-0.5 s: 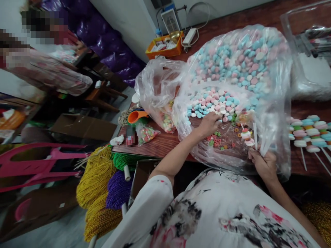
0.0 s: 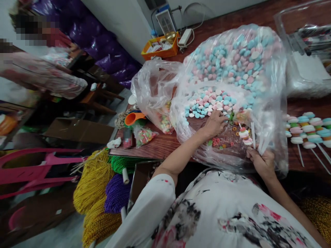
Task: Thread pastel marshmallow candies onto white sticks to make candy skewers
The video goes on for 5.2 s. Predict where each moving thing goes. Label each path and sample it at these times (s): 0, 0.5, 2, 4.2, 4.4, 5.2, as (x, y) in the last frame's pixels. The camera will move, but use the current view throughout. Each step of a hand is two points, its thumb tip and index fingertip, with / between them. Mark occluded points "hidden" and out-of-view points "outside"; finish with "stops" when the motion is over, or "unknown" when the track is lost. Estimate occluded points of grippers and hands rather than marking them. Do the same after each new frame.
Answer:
bunch of white sticks: (259, 140) (251, 144) (252, 147) (253, 138) (251, 135) (253, 140)
marshmallow candy skewer: (245, 136) (237, 141) (231, 145) hidden hidden hidden
left hand: (225, 123)/(227, 122) (226, 133)/(228, 126) (219, 139)/(225, 134) (211, 125)/(212, 128) (206, 115)/(205, 113) (207, 122)/(211, 121)
right hand: (248, 148)/(249, 156) (245, 153)/(246, 159) (241, 158)/(246, 168) (243, 145)/(239, 144) (244, 144)/(239, 144) (245, 146)/(245, 148)

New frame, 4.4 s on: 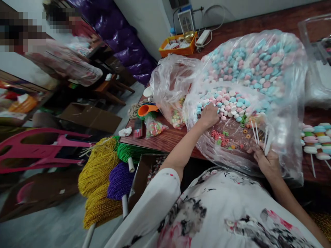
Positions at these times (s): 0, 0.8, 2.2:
left hand: (218, 113)/(216, 112) (218, 120)/(222, 120) (226, 126)/(230, 124)
right hand: (254, 146)/(248, 146) (256, 148)/(255, 150) (256, 149)/(252, 147)

